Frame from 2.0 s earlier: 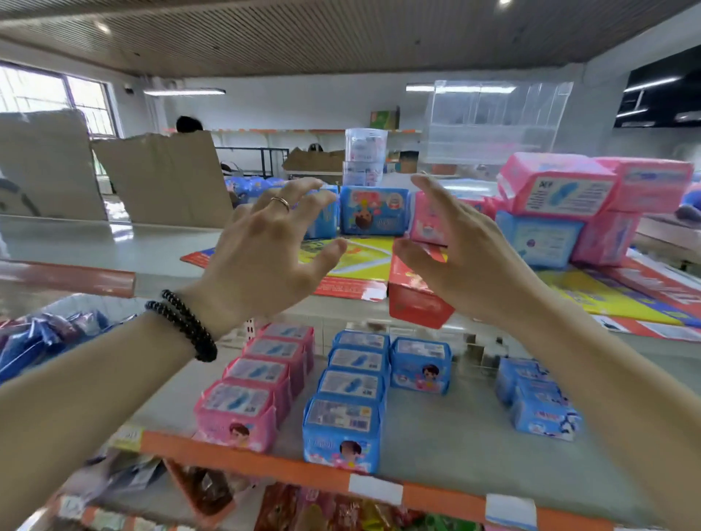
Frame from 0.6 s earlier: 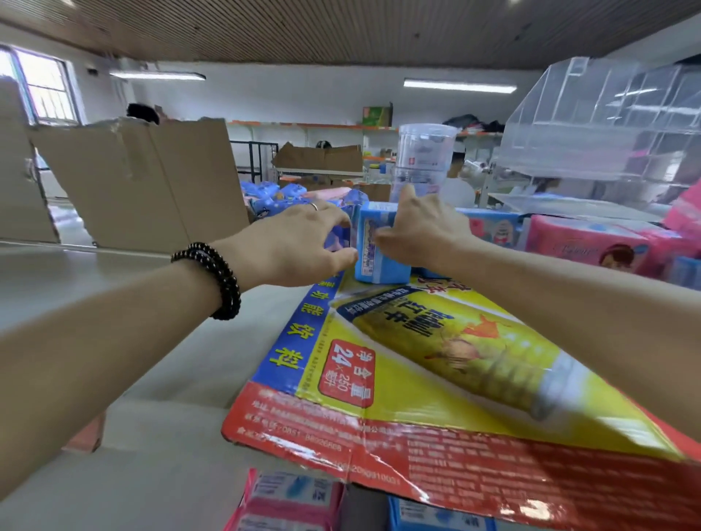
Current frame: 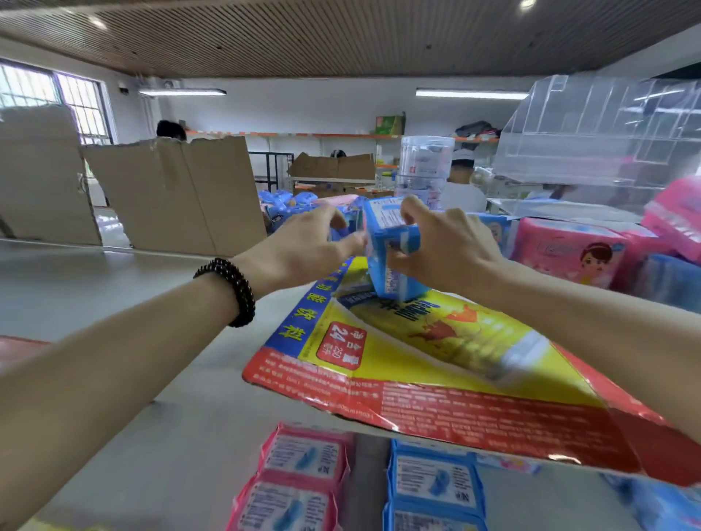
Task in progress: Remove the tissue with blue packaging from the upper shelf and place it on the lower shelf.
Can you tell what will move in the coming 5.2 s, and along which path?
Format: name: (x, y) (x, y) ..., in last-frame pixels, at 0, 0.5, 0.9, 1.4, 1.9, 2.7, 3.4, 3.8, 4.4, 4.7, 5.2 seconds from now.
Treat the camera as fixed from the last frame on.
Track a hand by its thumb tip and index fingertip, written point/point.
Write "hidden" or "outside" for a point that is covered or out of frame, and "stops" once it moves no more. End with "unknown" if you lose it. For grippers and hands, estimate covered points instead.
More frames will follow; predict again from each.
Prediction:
blue tissue pack: (392, 247) (430, 270) (479, 228) outside hidden hidden outside outside outside outside outside
left hand: (368, 230)/(348, 226) (405, 210)/(420, 233) (420, 172)/(405, 162) (693, 393)/(586, 270) unknown
right hand: (389, 249)/(412, 222) (511, 298)/(488, 272) (631, 312)/(658, 195) outside unknown

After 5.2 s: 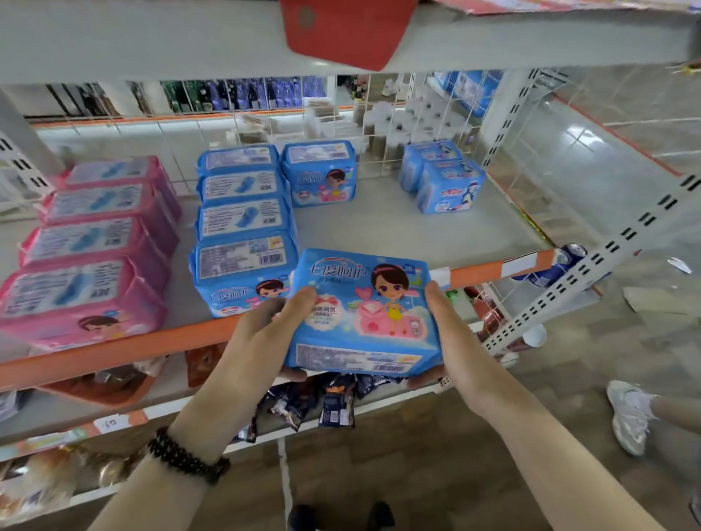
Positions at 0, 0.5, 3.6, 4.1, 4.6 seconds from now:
blue tissue pack: (364, 313) (368, 284) hidden hidden (329, 208)
left hand: (310, 289)/(319, 308) (320, 302)/(323, 272) unknown
right hand: (426, 288)/(385, 303) (426, 270)/(399, 255) unknown

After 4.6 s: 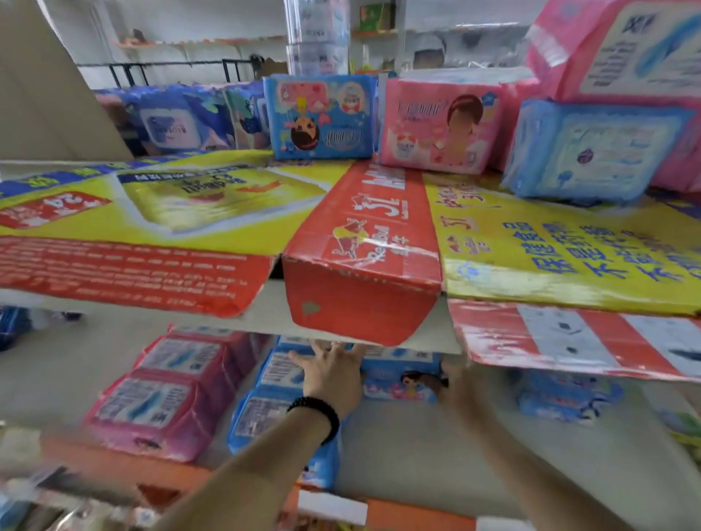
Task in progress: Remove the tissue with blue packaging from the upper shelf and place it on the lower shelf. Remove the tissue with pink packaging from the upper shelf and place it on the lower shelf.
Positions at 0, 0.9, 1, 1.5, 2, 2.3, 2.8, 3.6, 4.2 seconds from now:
pink tissue pack: (622, 49) (622, 49) (622, 49) (622, 49) (622, 49) (622, 49) (622, 49) (622, 49) (636, 24)
left hand: (355, 368)/(350, 350) (365, 405)/(358, 343) (366, 404)/(361, 340) (422, 498)/(419, 425) outside unknown
right hand: (417, 376)/(430, 371) (393, 410)/(428, 354) (394, 410)/(431, 354) (443, 501)/(476, 421) unknown

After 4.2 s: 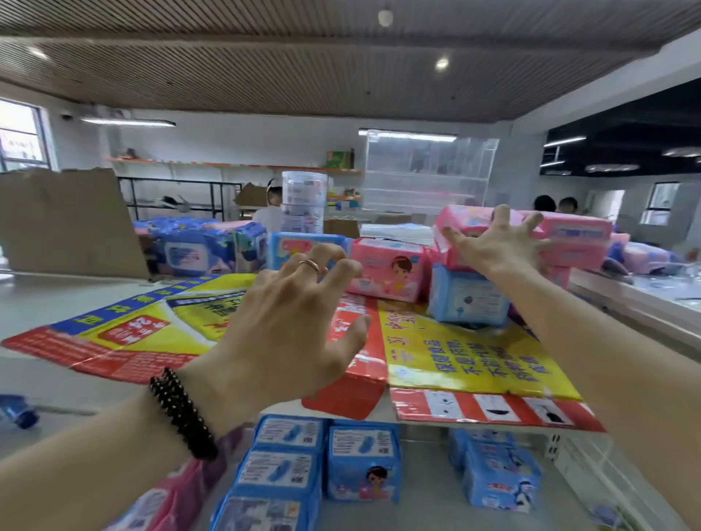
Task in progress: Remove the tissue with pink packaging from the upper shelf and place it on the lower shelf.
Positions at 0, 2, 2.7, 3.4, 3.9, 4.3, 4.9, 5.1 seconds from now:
pink tissue pack: (482, 235) outside outside outside (41, 448) (94, 435) (118, 423) (124, 424)
left hand: (370, 318)/(352, 277) outside outside outside (19, 468)/(32, 433) (74, 454)/(87, 413) (108, 446)/(112, 405) (117, 445)/(122, 403)
right hand: (446, 227)/(501, 214) outside outside/(151, 530) outside/(50, 495) (45, 466)/(97, 400) (117, 442)/(130, 415) (145, 409)/(141, 419) (155, 409)/(144, 420)

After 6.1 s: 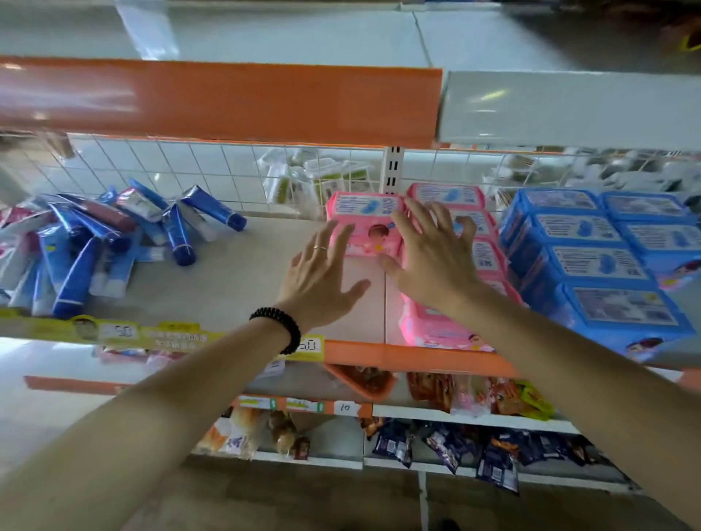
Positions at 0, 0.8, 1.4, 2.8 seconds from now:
left hand: (370, 280)/(349, 221) outside outside outside
right hand: (376, 250)/(396, 203) outside outside outside

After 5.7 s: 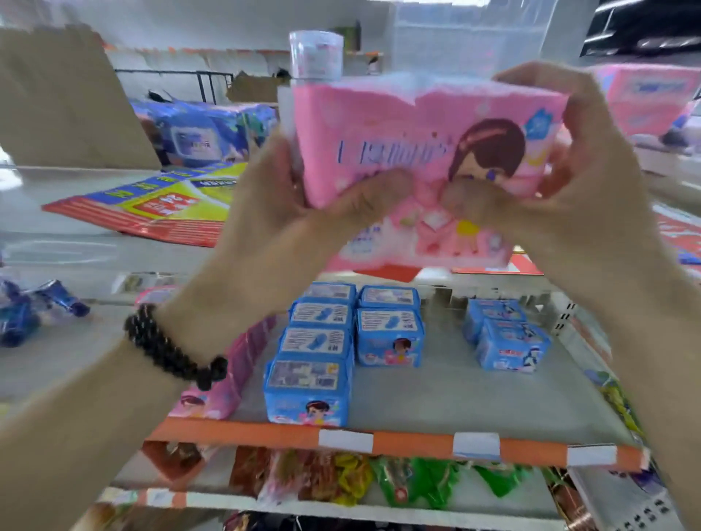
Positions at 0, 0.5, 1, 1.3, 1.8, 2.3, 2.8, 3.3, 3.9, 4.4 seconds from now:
pink tissue pack: hidden hidden hidden (181, 474) (121, 433) (51, 363) (109, 338) (141, 335) (152, 334) (154, 333)

